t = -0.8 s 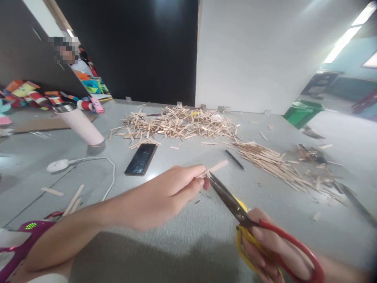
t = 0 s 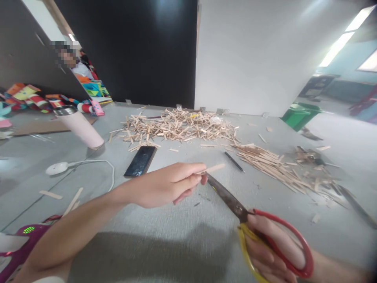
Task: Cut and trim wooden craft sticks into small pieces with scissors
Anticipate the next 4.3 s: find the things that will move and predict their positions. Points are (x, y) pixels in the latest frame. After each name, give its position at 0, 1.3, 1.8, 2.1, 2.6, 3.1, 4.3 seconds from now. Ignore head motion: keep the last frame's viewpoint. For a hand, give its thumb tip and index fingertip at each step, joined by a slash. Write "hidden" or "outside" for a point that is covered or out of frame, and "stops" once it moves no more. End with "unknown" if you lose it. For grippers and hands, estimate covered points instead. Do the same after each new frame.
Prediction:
red and yellow handled scissors: (246, 219) (243, 221) (242, 227) (240, 228) (240, 225) (243, 223) (237, 228)
left hand: (206, 175)/(199, 190) (213, 185)/(207, 191) (217, 181)/(217, 186) (219, 181)/(216, 184) (206, 184)/(202, 191) (211, 179)/(206, 184) (214, 188)/(212, 184)
right hand: (246, 213)/(267, 260) (241, 218)/(253, 262) (240, 232)/(261, 279) (233, 232)/(255, 272) (235, 227)/(262, 277) (247, 221)/(259, 272) (237, 231)/(249, 266)

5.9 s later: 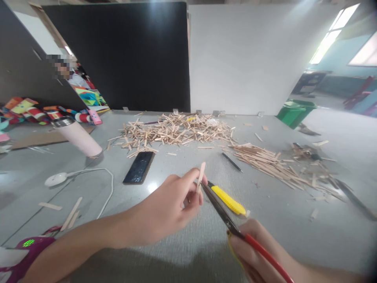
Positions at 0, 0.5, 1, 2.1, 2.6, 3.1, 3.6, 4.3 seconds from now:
red and yellow handled scissors: (234, 229) (234, 229) (235, 220) (236, 177) stops
yellow utility knife: (228, 200) (228, 200) (228, 200) (228, 200) (228, 210) (238, 202) (229, 197) (225, 197)
wooden craft stick: (200, 178) (200, 177) (200, 178) (204, 182) (200, 187) (200, 183) (203, 188) (203, 187)
left hand: (202, 200)/(206, 189) (204, 201)/(206, 191) (192, 187)/(193, 193) (207, 185)/(202, 191) (209, 182)/(202, 191) (212, 190)/(208, 189) (210, 193)/(210, 191) (209, 193)/(212, 189)
right hand: (231, 239)/(233, 248) (232, 237)/(238, 250) (226, 224)/(260, 265) (239, 182)/(237, 177) (224, 196)/(217, 195) (215, 193)/(216, 189) (216, 197)/(212, 192) (214, 196)/(210, 192)

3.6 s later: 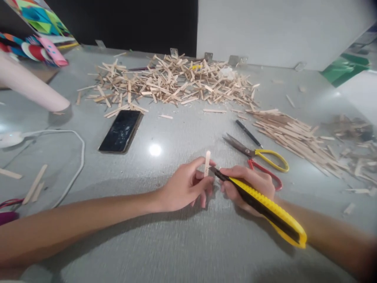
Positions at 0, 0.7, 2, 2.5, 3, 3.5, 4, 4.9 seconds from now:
yellow utility knife: (262, 204) (254, 203) (251, 211) (253, 209) (258, 206) (252, 204) (259, 201) (257, 204)
left hand: (217, 176)/(216, 171) (215, 175)/(219, 169) (215, 175)/(216, 172) (213, 177)/(215, 174) (214, 171)/(214, 167) (211, 162)/(205, 168) (214, 169)/(211, 163) (217, 170)/(214, 173)
right hand: (225, 182)/(221, 177) (223, 181)/(219, 177) (222, 181)/(215, 179) (221, 178)/(213, 178) (225, 177)/(224, 170) (222, 174)/(219, 169) (223, 174)/(222, 165) (221, 180)/(218, 176)

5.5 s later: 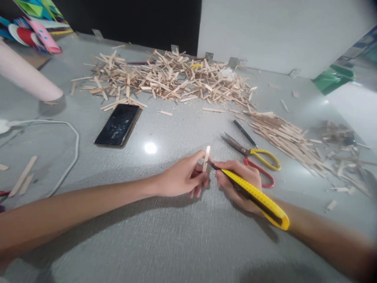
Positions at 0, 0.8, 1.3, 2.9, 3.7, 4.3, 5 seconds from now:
red and yellow handled scissors: (248, 153) (248, 153) (248, 153) (248, 153) (258, 160) (273, 230) hidden
yellow utility knife: (253, 195) (254, 205) (249, 210) (218, 206) (230, 228) stops
wooden craft stick: (206, 161) (206, 162) (205, 161) (203, 134) (232, 127) (207, 156) (206, 157)
left hand: (212, 173)/(212, 170) (209, 176)/(212, 173) (213, 173)/(213, 169) (203, 143)/(203, 142) (209, 109)/(207, 134) (204, 119)/(196, 159) (208, 131)/(197, 168)
right hand: (218, 175)/(215, 169) (218, 175)/(216, 176) (215, 177)/(215, 178) (228, 173)/(209, 165) (246, 162)/(258, 168) (299, 274)/(261, 245) unknown

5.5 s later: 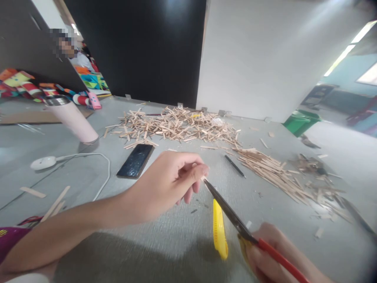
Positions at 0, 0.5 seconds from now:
left hand: (208, 167)/(202, 186) (211, 170)/(200, 197)

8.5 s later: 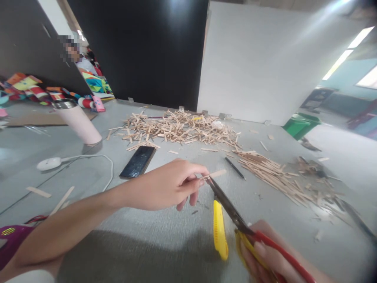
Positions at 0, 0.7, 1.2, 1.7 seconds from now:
red and yellow handled scissors: (246, 230) (244, 229) (244, 228) (245, 220)
wooden craft stick: (211, 176) (211, 177) (212, 175) (207, 165)
left hand: (208, 183)/(209, 192) (206, 185)/(199, 197) (207, 183)/(206, 192) (203, 165)/(195, 180)
right hand: (250, 241)/(251, 264) (247, 237)/(251, 261) (242, 228)/(261, 279) (240, 219)/(260, 271)

